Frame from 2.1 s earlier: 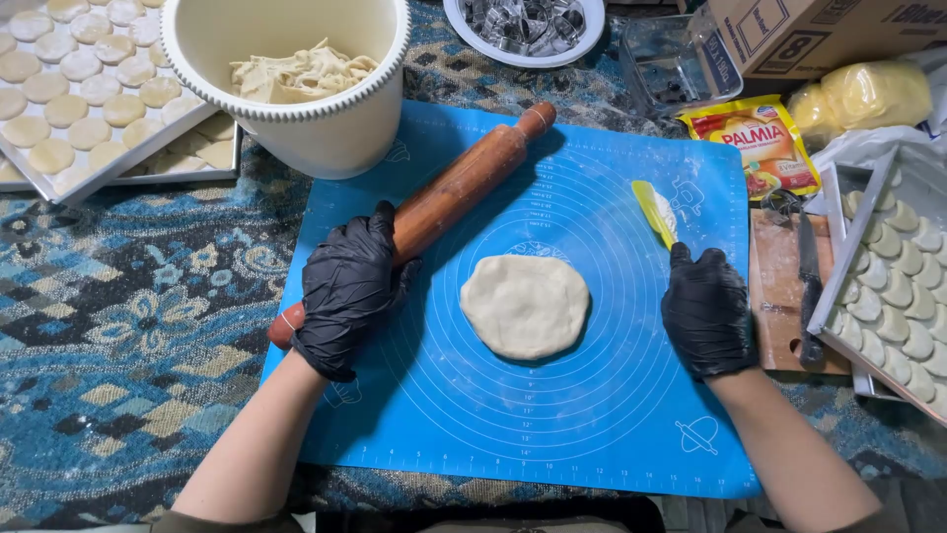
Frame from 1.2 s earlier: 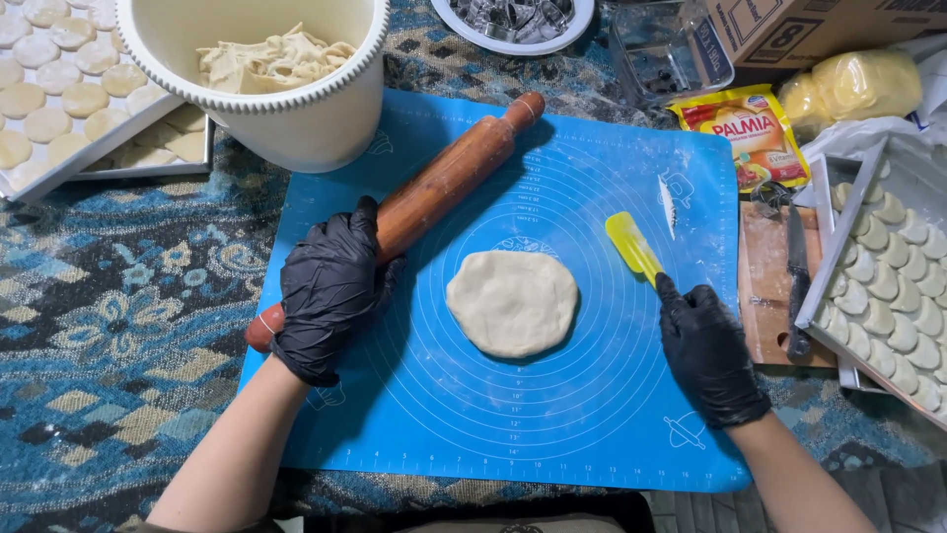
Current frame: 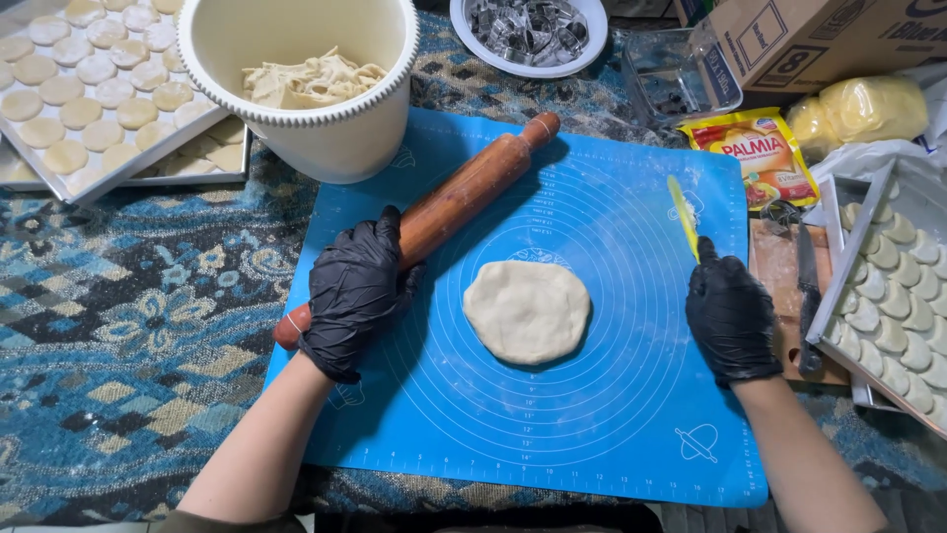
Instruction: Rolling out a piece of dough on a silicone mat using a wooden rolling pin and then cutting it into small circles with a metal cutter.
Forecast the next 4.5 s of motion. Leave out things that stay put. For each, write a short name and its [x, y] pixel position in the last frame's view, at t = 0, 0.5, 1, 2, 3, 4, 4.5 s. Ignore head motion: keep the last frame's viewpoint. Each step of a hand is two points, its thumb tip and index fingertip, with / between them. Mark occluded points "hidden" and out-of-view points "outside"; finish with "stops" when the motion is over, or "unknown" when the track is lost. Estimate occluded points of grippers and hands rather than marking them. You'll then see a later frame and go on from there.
wooden rolling pin: [425, 225] [436, 227] [470, 224] [546, 299] [543, 308] [544, 303] [544, 373]
yellow spatula: [692, 237] [740, 225] [726, 232] stops
left hand: [419, 266]/[393, 212] [420, 266]/[400, 216] [434, 265]/[422, 208] [441, 225]/[449, 219] [424, 210]/[433, 189] [414, 190]/[439, 166] [441, 361]/[429, 268]
right hand: [700, 267]/[705, 236] [739, 248]/[752, 214] [717, 230]/[765, 190] [667, 249]/[662, 257] [673, 274]/[663, 268] [672, 255]/[669, 242] [680, 365]/[668, 366]

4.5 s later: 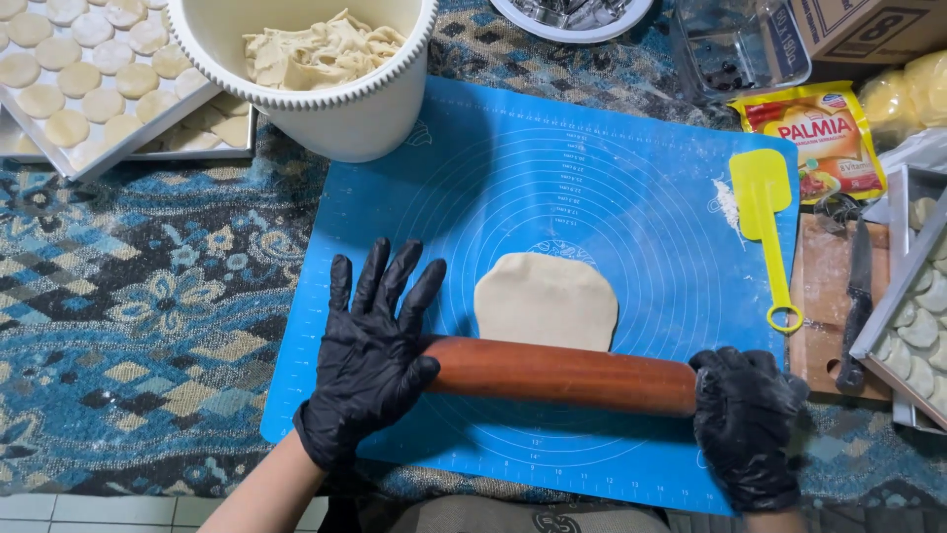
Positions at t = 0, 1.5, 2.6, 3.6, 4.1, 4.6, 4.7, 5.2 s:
wooden rolling pin: [559, 375] [742, 155] [591, 243] [533, 246] [536, 294] [535, 250] [534, 260] [533, 330]
flat round piece of dough: [545, 314] [570, 355] [530, 291] [526, 262] [524, 267] [522, 263] [521, 265] [520, 272]
left hand: [452, 366]/[443, 263] [567, 342]/[553, 328] [276, 267]/[277, 219] [447, 179]/[468, 148] [438, 271]/[467, 203] [420, 158]/[447, 149] [416, 176]/[446, 152] [411, 334]/[448, 274]
right hand: [705, 369]/[692, 366] [771, 318]/[759, 302] [746, 287]/[756, 313] [658, 185]/[675, 169] [663, 255]/[686, 234] [672, 169]/[689, 168] [673, 213]/[685, 193] [664, 310]/[672, 292]

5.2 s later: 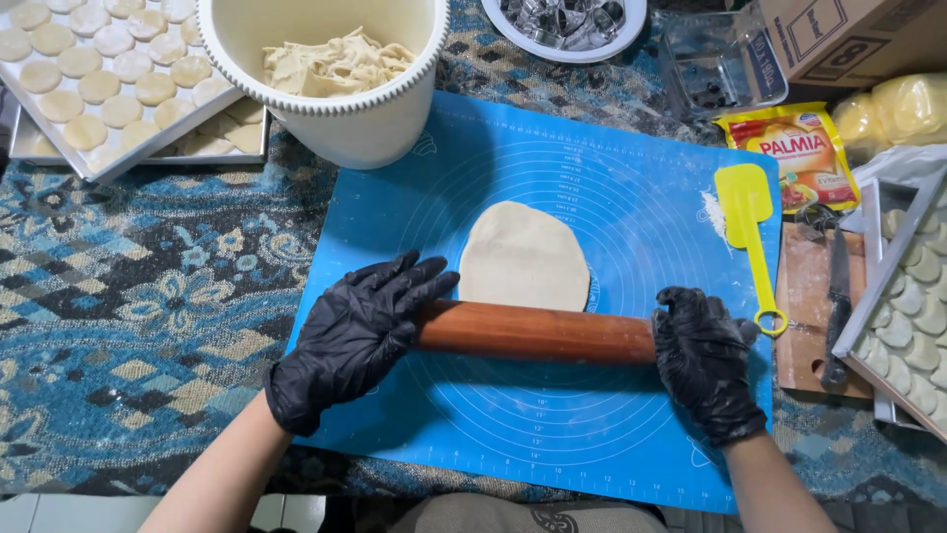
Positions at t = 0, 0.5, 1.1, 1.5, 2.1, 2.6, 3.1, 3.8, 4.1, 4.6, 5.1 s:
wooden rolling pin: [534, 332] [532, 259] [536, 336] [532, 275] [582, 307] [764, 210] [842, 217] [738, 203] [564, 248] [532, 240] [532, 238]
flat round piece of dough: [524, 272] [524, 270] [525, 281] [523, 278] [526, 293] [525, 284] [545, 313] [539, 274] [539, 274] [537, 265] [538, 263]
left hand: [421, 331]/[455, 275] [431, 168]/[455, 152] [426, 334]/[438, 279] [454, 230]/[446, 205] [476, 290]/[498, 236] [541, 266]/[529, 171] [572, 284]/[577, 264] [420, 228]/[409, 188] [304, 216]/[286, 161] [436, 179]/[437, 173] [441, 168]/[438, 163]
right hand: [658, 314]/[665, 298] [653, 199]/[668, 200] [638, 308]/[656, 290] [633, 242]/[649, 211] [683, 326]/[687, 345] [801, 370]/[720, 343] [813, 423]/[723, 360] [764, 341]/[721, 335] [710, 278]/[703, 298] [646, 170]/[647, 173] [627, 173]/[647, 160]

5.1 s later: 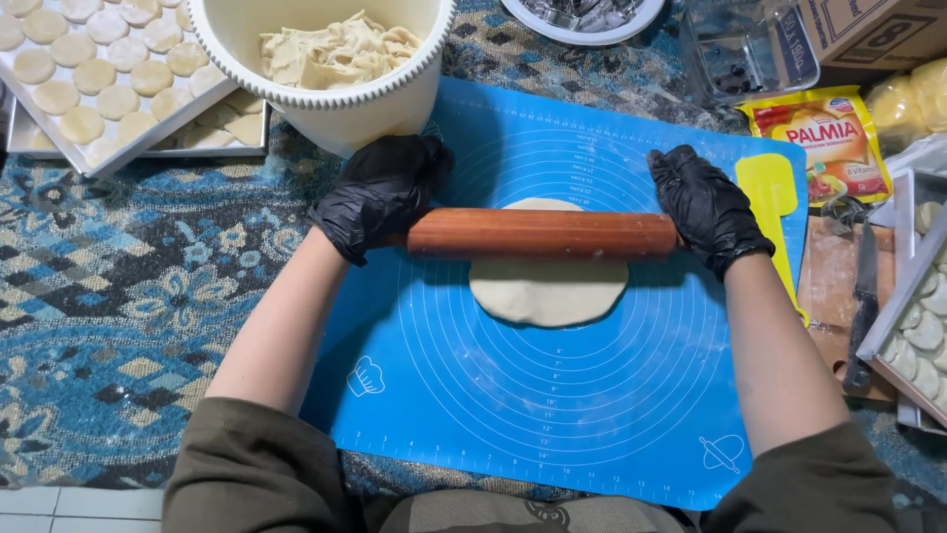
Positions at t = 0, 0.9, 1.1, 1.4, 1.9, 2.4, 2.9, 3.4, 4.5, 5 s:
wooden rolling pin: [542, 234] [540, 261] [544, 282] [539, 265] [541, 234] [542, 240] [551, 305] [543, 234] [546, 267] [542, 269]
left hand: [447, 163]/[444, 156] [450, 199]/[451, 178] [457, 242]/[457, 194] [452, 205]/[452, 162] [454, 152]/[431, 169] [455, 156]/[453, 152] [451, 282]/[467, 218] [462, 148]/[455, 150] [471, 196]/[468, 166] [450, 180]/[440, 142]
right hand: [643, 166]/[664, 151] [683, 209]/[667, 206] [683, 241]/[664, 233] [669, 215]/[684, 190] [673, 165]/[703, 140] [660, 175]/[691, 145] [678, 286]/[678, 264] [663, 138]/[679, 147] [657, 198]/[679, 199] [654, 202]/[687, 183]

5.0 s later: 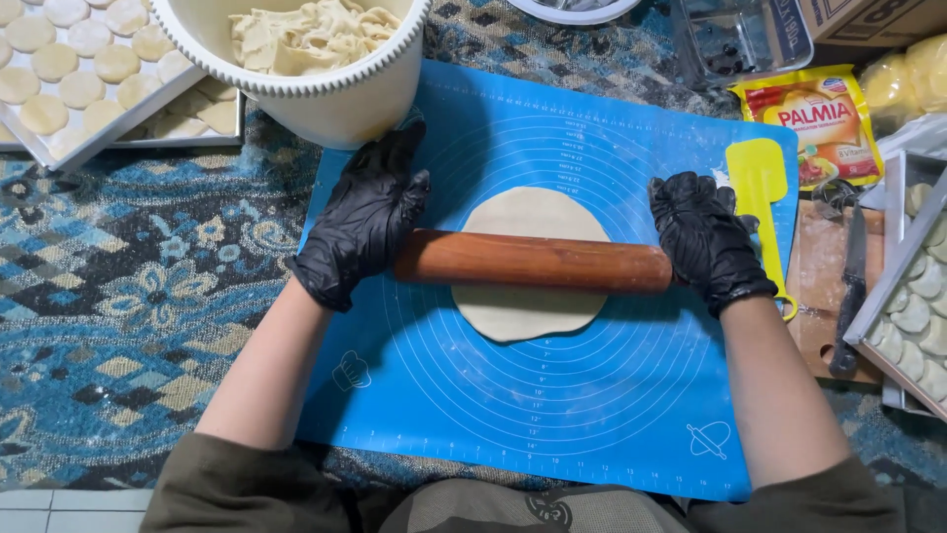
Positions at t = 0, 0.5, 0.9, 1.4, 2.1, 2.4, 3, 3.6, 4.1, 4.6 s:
wooden rolling pin: [533, 262] [535, 312] [529, 348] [618, 218] [813, 158] [793, 158] [663, 189] [543, 244] [546, 220] [549, 217]
flat round piece of dough: [530, 264] [535, 272] [531, 283] [536, 297] [546, 297] [630, 247] [553, 242] stops
left hand: [434, 174]/[425, 133] [429, 281]/[428, 211] [425, 381]/[439, 304] [517, 264]/[513, 194] [575, 254]/[570, 226] [644, 200]/[641, 187] [378, 195]/[398, 168] [396, 222]/[387, 214] [436, 162]/[430, 167] [439, 159]/[442, 151]
right hand: [646, 192]/[680, 170] [648, 293]/[669, 253] [641, 341]/[667, 309] [698, 299]/[708, 274] [780, 292]/[722, 281] [807, 292]/[740, 279] [774, 271]/[752, 286] [676, 179]/[691, 200] [678, 122]/[695, 136] [657, 121]/[674, 112]

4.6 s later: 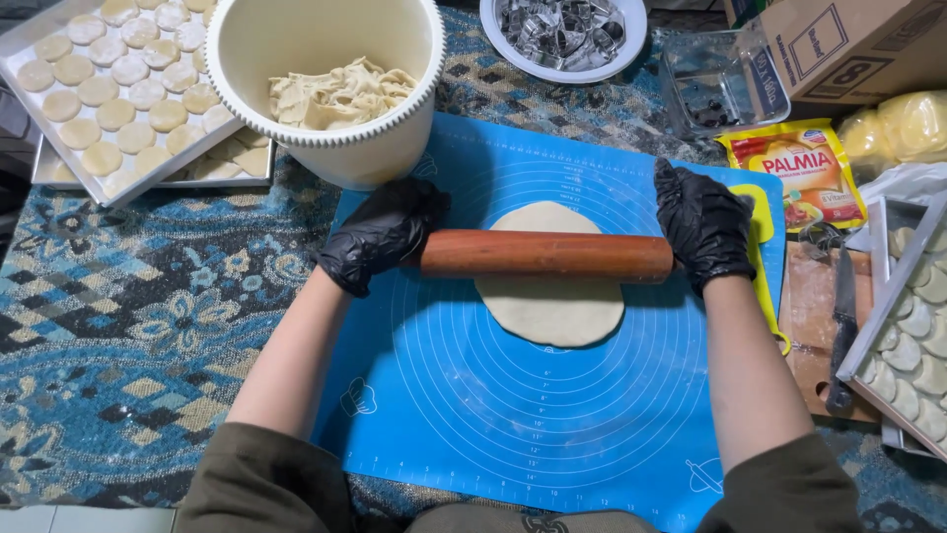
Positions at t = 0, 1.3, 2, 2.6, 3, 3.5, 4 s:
wooden rolling pin: [546, 255] [547, 271] [547, 258] [550, 283] [546, 258] [552, 306] [543, 260]
left hand: [445, 201]/[448, 193] [435, 231]/[464, 214] [445, 202]/[454, 197] [444, 255]/[452, 242] [439, 200]/[452, 178] [436, 302]/[454, 257] [438, 204]/[455, 175]
right hand: [645, 169]/[662, 160] [677, 195]/[702, 193] [664, 182]/[673, 210] [678, 233]/[672, 223] [663, 198]/[692, 196] [669, 260]/[684, 291] [648, 186]/[681, 189]

